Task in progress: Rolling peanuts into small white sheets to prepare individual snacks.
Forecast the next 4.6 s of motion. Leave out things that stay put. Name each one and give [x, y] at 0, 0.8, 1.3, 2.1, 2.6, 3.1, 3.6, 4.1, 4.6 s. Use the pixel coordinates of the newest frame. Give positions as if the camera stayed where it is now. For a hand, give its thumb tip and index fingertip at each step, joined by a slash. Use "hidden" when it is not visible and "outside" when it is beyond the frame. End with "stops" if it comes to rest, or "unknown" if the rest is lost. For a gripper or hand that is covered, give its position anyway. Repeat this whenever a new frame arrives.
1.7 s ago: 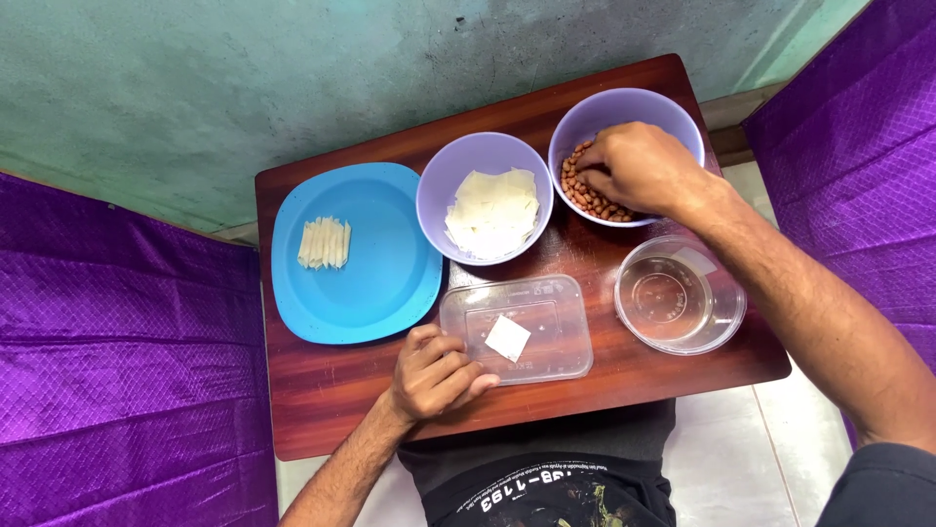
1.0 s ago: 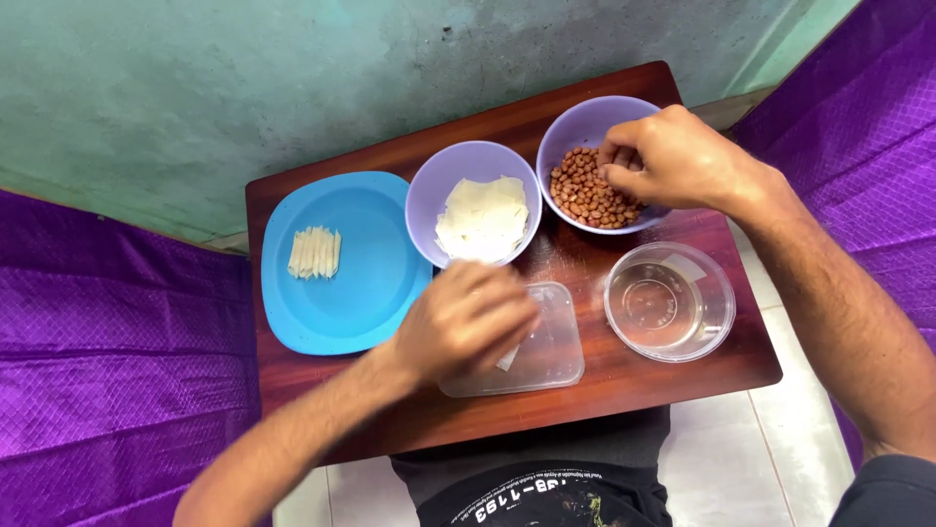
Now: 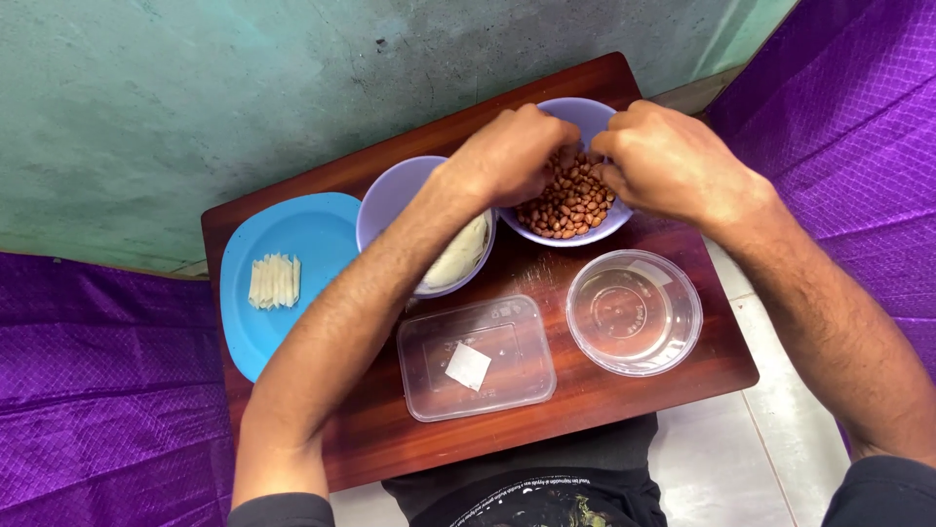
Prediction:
left hand: [545, 168]/[564, 164] [517, 157]/[540, 150] [514, 165]/[536, 166] [512, 168]/[537, 163] [513, 169]/[537, 164] [505, 158]/[526, 164] [509, 161]/[536, 163] [523, 166]/[536, 155] [525, 162]/[542, 139]
right hand: [605, 171]/[611, 164] [567, 182]/[565, 183] [614, 154]/[593, 162] [588, 162]/[576, 169] [593, 159]/[575, 168] [551, 191]/[545, 180] [594, 153]/[581, 162] [576, 171]/[583, 165] [567, 162]/[566, 164]

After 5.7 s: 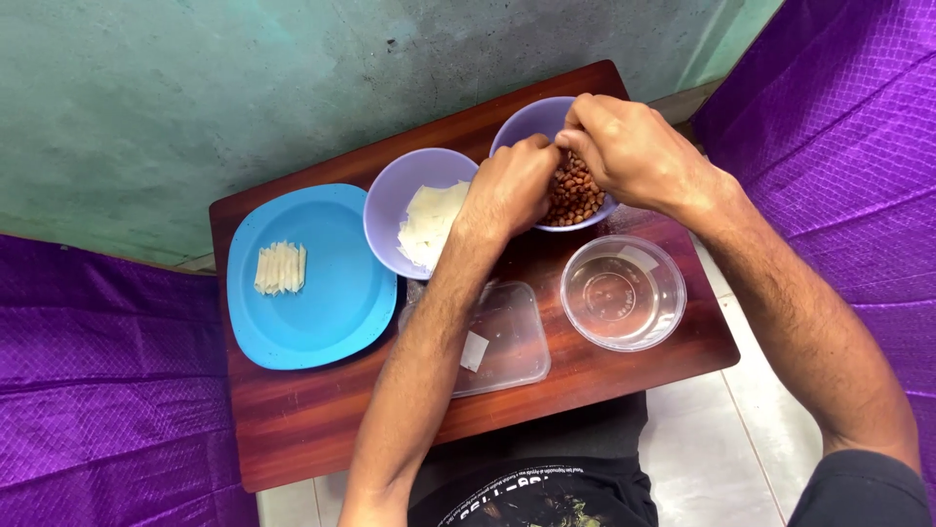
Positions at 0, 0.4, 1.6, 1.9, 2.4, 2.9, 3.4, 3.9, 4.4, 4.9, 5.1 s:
left hand: [533, 180]/[546, 166] [500, 271]/[506, 254] [465, 413]/[459, 414] [455, 377]/[455, 373] [460, 374]/[461, 369] stops
right hand: [566, 135]/[579, 137] [552, 173]/[543, 158] [484, 368]/[473, 359] [476, 369]/[474, 370] [480, 369]/[472, 369] [478, 368]/[471, 367] [482, 367]/[474, 369] [481, 365]/[472, 365] [481, 362]/[472, 365] [472, 367]/[471, 365] [472, 364]/[472, 364]

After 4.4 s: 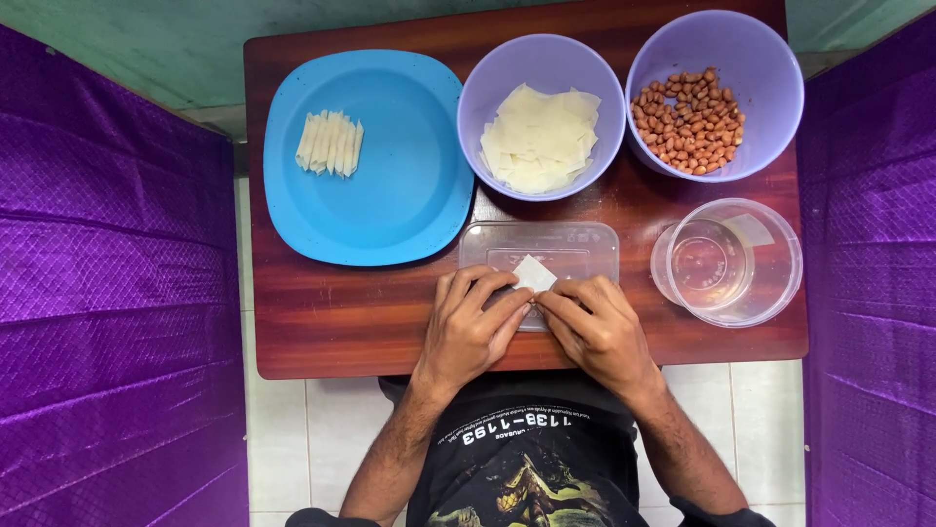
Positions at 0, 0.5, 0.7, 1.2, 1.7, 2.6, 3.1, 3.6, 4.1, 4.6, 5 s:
left hand: [525, 303]/[529, 295] [526, 301]/[530, 294] [525, 299]/[528, 294] [528, 297]/[527, 290] [525, 294]/[527, 291] [525, 291]/[526, 289] [526, 290]/[526, 288] [527, 291]/[528, 289] [527, 289]/[527, 286] stops
right hand: [549, 298]/[540, 299] [542, 301]/[542, 300] [546, 298]/[543, 298] [538, 299]/[540, 293] [543, 295]/[541, 294] [544, 290]/[540, 288] [549, 293]/[545, 296] [539, 289]/[541, 290] stops

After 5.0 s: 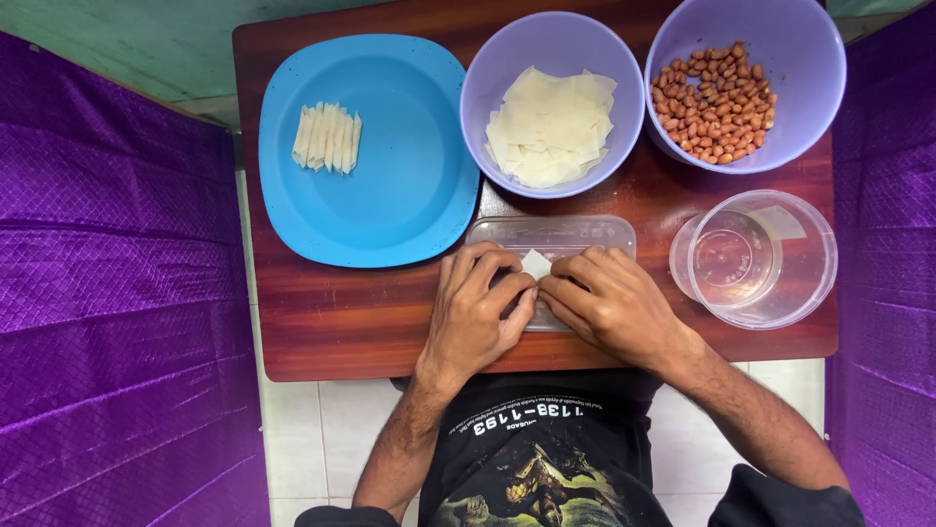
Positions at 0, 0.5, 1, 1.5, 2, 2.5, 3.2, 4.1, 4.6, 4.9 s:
left hand: [532, 286]/[529, 287] [530, 287]/[530, 285] [531, 284]/[530, 282] [531, 285]/[529, 283] [531, 282]/[530, 279] [532, 279]/[534, 269] [531, 275]/[528, 274] [526, 273]/[526, 271] [523, 267]/[520, 266] [524, 267]/[521, 264]
right hand: [547, 288]/[546, 287] [544, 287]/[546, 281] [546, 283]/[544, 282] [545, 283]/[546, 280] [547, 281]/[546, 277] [547, 276]/[546, 274] [546, 275]/[543, 272] [543, 271]/[538, 268] [540, 266]/[534, 259] [539, 265]/[535, 260]

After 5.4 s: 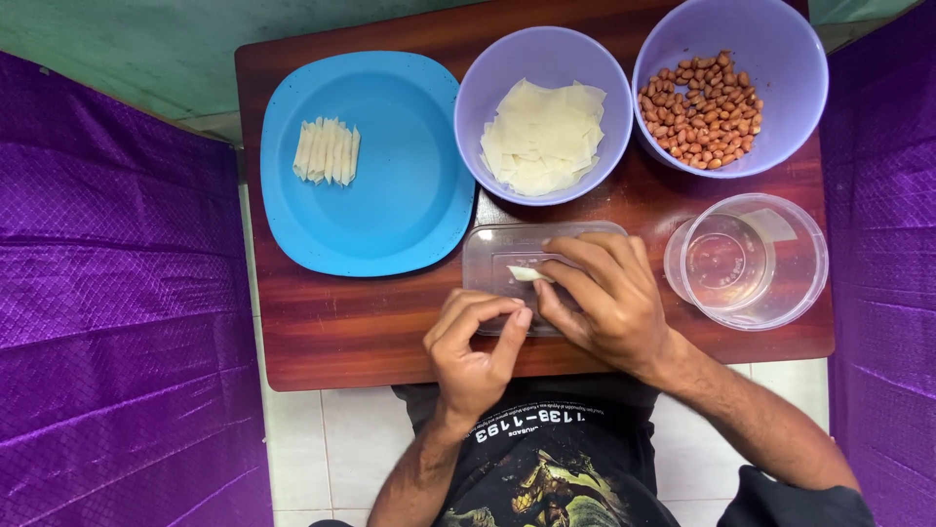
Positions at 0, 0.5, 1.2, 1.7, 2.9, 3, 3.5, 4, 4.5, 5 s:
small white wrapper sheet: [526, 274] [527, 305] [532, 312] [548, 310] [576, 330] [574, 330] [576, 331] [574, 329] [555, 315] [549, 321]
left hand: [524, 309]/[521, 307] [533, 327]/[535, 310] [543, 321]/[550, 311] [546, 317]/[556, 304] [578, 341]/[583, 325] [577, 340]/[583, 327] [581, 340]/[584, 327] [576, 335]/[578, 328] [568, 326]/[567, 316] [564, 328]/[562, 316]
right hand: [537, 275]/[543, 269] [539, 320]/[546, 304] [556, 324]/[557, 312] [626, 309]/[709, 277] [577, 402]/[617, 362] [577, 403]/[617, 363] [571, 395]/[612, 358] [577, 366]/[584, 314] [560, 365]/[568, 322] [557, 379]/[572, 320]

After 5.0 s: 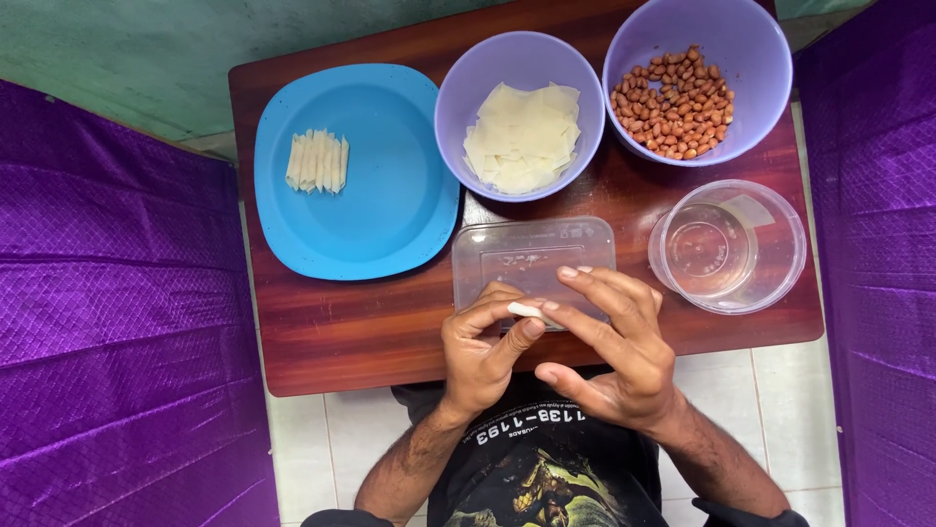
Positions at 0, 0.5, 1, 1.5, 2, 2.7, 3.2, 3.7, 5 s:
small white wrapper sheet: [529, 312] [521, 312] [510, 309] [510, 308] [497, 304] [495, 314] [500, 315] [480, 302] [433, 305]
left hand: [544, 318]/[543, 307] [533, 318]/[535, 307] [527, 319]/[528, 304] [510, 317]/[514, 304] [498, 309]/[499, 302] [505, 317]/[508, 308] [508, 319]/[509, 312] [498, 308]/[503, 306] [441, 319]/[433, 289]
right hand: [538, 366]/[550, 309] [525, 372]/[539, 313] [517, 387]/[538, 323] [521, 350]/[545, 305] [498, 321]/[518, 282] [499, 349]/[515, 306] [503, 342]/[517, 292] [494, 344]/[503, 318] [442, 309]/[440, 265]

